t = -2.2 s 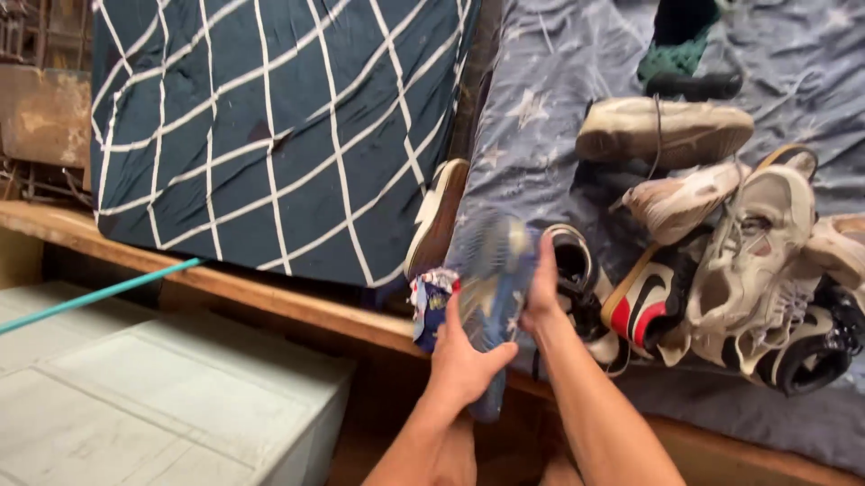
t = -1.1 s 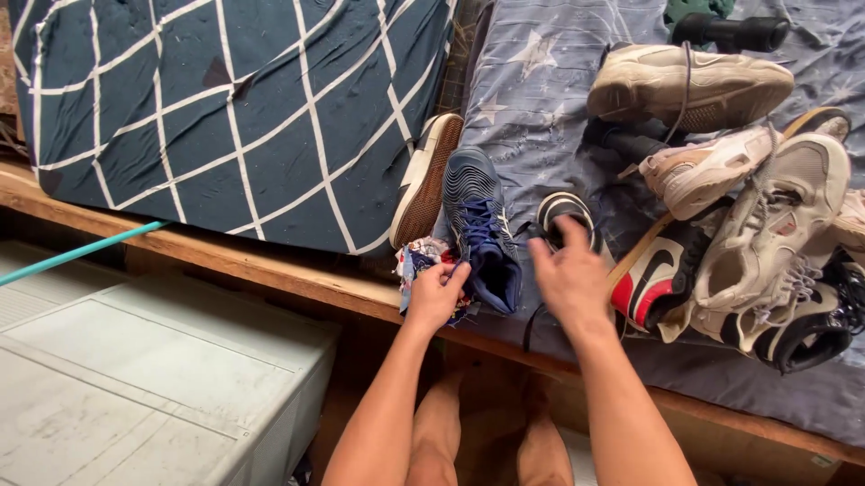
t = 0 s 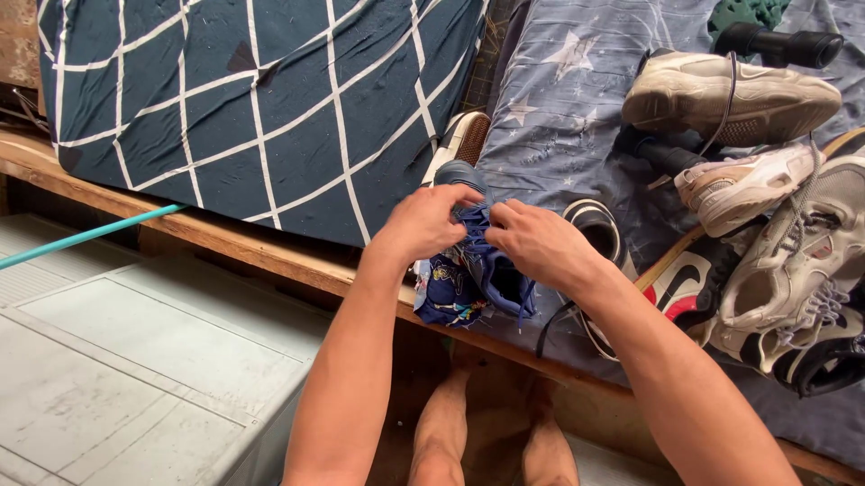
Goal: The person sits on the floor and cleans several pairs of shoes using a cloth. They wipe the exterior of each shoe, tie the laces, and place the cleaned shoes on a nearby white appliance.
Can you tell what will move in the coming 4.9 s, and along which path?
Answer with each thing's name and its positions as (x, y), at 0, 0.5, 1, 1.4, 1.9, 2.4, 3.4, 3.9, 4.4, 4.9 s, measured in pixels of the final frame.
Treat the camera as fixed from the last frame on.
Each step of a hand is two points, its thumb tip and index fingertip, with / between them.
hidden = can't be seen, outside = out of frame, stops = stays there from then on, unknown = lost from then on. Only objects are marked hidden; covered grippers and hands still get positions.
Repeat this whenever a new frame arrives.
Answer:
navy blue sneaker: (487, 243) (484, 232) (477, 227) (470, 224) (480, 231) (482, 236) (483, 233) (485, 237) (487, 230) (486, 229)
left hand: (461, 227)/(479, 197) (437, 205)/(446, 200) (400, 280)/(388, 250) (452, 256)/(451, 254) (468, 252)/(446, 238) (477, 227)/(483, 218) (477, 216)/(496, 227) (470, 212)/(478, 213) (491, 222)/(493, 236) (496, 234)/(488, 239)
right hand: (506, 249)/(497, 242) (513, 211)/(540, 213) (564, 189)/(587, 170) (502, 230)/(511, 228) (477, 212)/(470, 215) (481, 235)/(473, 232) (488, 243)/(484, 239) (499, 245)/(500, 244) (505, 254)/(502, 248) (513, 249)/(511, 249)

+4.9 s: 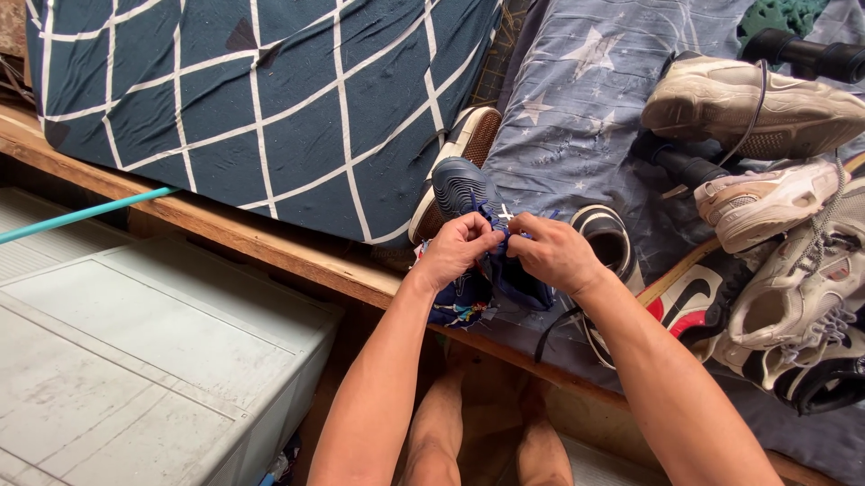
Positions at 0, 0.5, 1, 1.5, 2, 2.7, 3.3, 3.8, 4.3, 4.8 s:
left hand: (501, 235)/(492, 240) (500, 237)/(500, 212) (500, 232)/(502, 220) (483, 211)/(486, 210) (501, 209)/(485, 202) (519, 231)/(510, 218) (499, 208)/(504, 226) (457, 229)/(453, 241) (443, 244)/(439, 263) (508, 282)/(463, 240)
right hand: (517, 251)/(516, 252) (511, 241)/(510, 242) (512, 233)/(514, 233) (518, 215)/(513, 210) (504, 213)/(497, 199) (522, 208)/(544, 206) (507, 229)/(526, 222) (530, 233)/(567, 236) (553, 237)/(583, 245) (545, 281)/(542, 271)

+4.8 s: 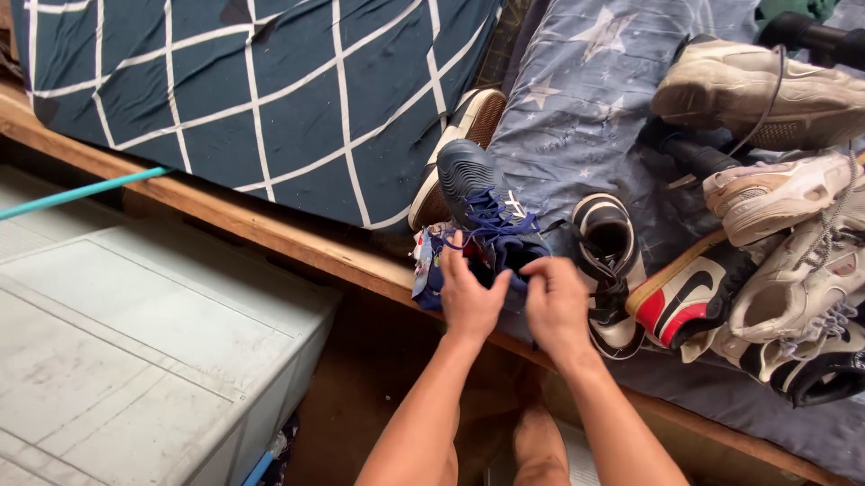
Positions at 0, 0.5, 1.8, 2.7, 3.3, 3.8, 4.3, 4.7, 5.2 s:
navy blue sneaker: (492, 216) (478, 212) (566, 453) hidden hidden hidden hidden hidden hidden
left hand: (501, 270)/(454, 228) (476, 264)/(457, 227) unknown
right hand: (539, 268)/(536, 258) (527, 238)/(507, 231) outside unknown

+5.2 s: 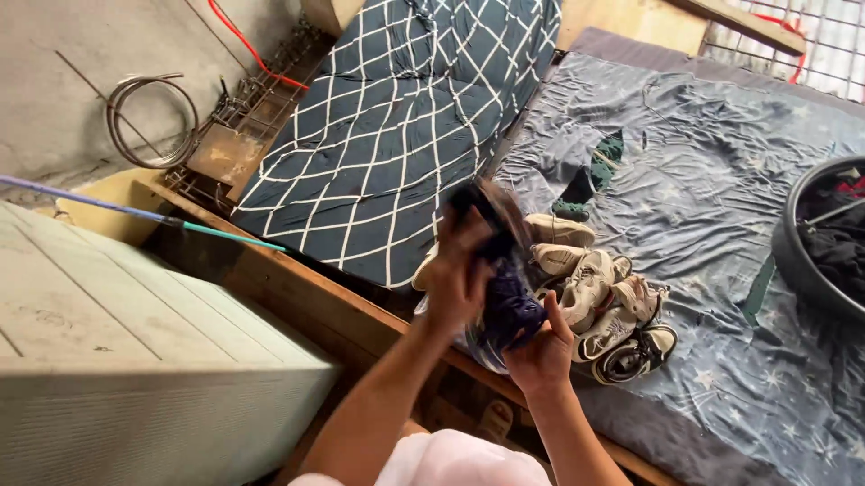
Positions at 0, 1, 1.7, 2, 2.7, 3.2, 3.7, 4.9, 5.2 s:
navy blue sneaker: (503, 290) (553, 279) (464, 277) (516, 334) (529, 370) (500, 349) (512, 299) (196, 307) (244, 254)
blue, red and white patterned cloth: (487, 229) (487, 274) (567, 328) (500, 268) (491, 271) (523, 252) (488, 239) (480, 298) (478, 313)
left hand: (477, 262)/(482, 234) (453, 319)/(446, 276) (433, 297)/(448, 270) (435, 288)/(447, 265) (451, 271)/(456, 257) (492, 264)/(498, 253) (468, 270)/(466, 224) (340, 300)/(299, 280) (310, 287)/(291, 271)
right hand: (551, 293)/(515, 282) (527, 291)/(503, 262) (478, 276)/(464, 263) (493, 286)/(481, 272) (543, 333)/(532, 295) (494, 348)/(497, 321) (550, 271)/(541, 274) (470, 245)/(408, 243) (458, 267)/(401, 265)

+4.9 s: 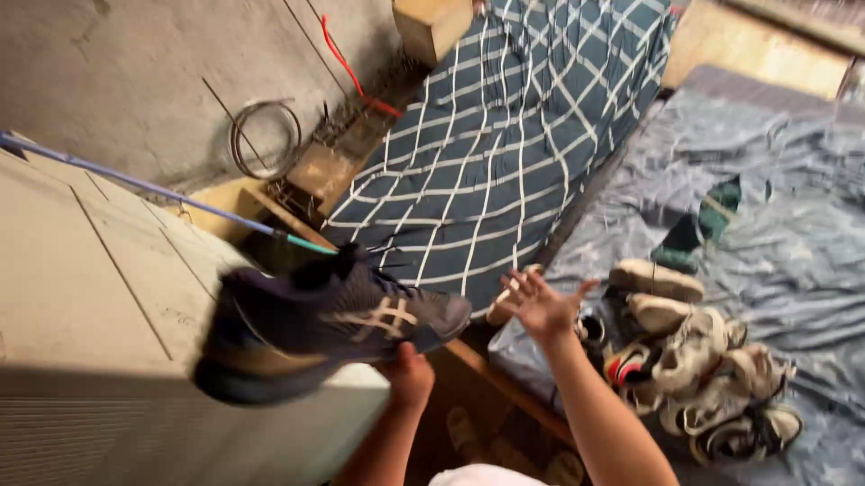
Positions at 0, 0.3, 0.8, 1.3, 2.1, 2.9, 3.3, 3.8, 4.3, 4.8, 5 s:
navy blue sneaker: (331, 324) (375, 278) (415, 287) (471, 328) (6, 468) outside outside outside hidden hidden hidden
left hand: (460, 334)/(420, 307) (434, 318)/(413, 298) (460, 343)/(434, 317) (476, 356)/(438, 327) outside outside outside (376, 390)/(323, 365) (557, 394)/(565, 364) (580, 351)/(582, 336) (566, 331)/(573, 309)
right hand: (595, 288)/(519, 276) (576, 309)/(508, 297) (553, 311)/(498, 298) (528, 278)/(483, 263) (196, 422)/(159, 297) outside outside (341, 325)/(358, 276) (582, 398)/(608, 390) (627, 376)/(642, 369) (616, 364)/(625, 357)

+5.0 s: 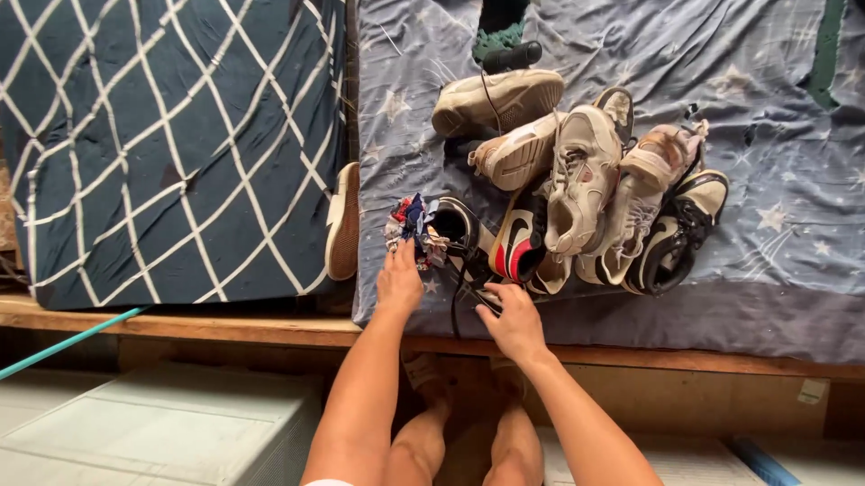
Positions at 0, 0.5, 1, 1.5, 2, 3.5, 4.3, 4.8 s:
blue, red and white patterned cloth: (414, 228) (410, 250) (400, 278) (367, 280) (410, 276) (419, 298) (434, 280) (436, 328)
black and white low-top sneaker: (468, 250) (451, 251) (433, 251) (441, 283) (441, 223) (440, 225) (440, 210) (458, 256)
left hand: (410, 276)/(407, 240) (404, 271)/(401, 255) (399, 296)/(381, 284) (381, 297)/(357, 287) (417, 291)/(402, 281) (432, 280)/(407, 287) (432, 274)/(421, 274) (463, 342)/(432, 334)
right hand: (483, 305)/(492, 285) (459, 310)/(485, 273) (430, 261)/(440, 232) (439, 280)/(447, 274) (485, 250)/(502, 246) (513, 292)/(530, 285) (523, 281)/(547, 277) (473, 291)/(469, 297)

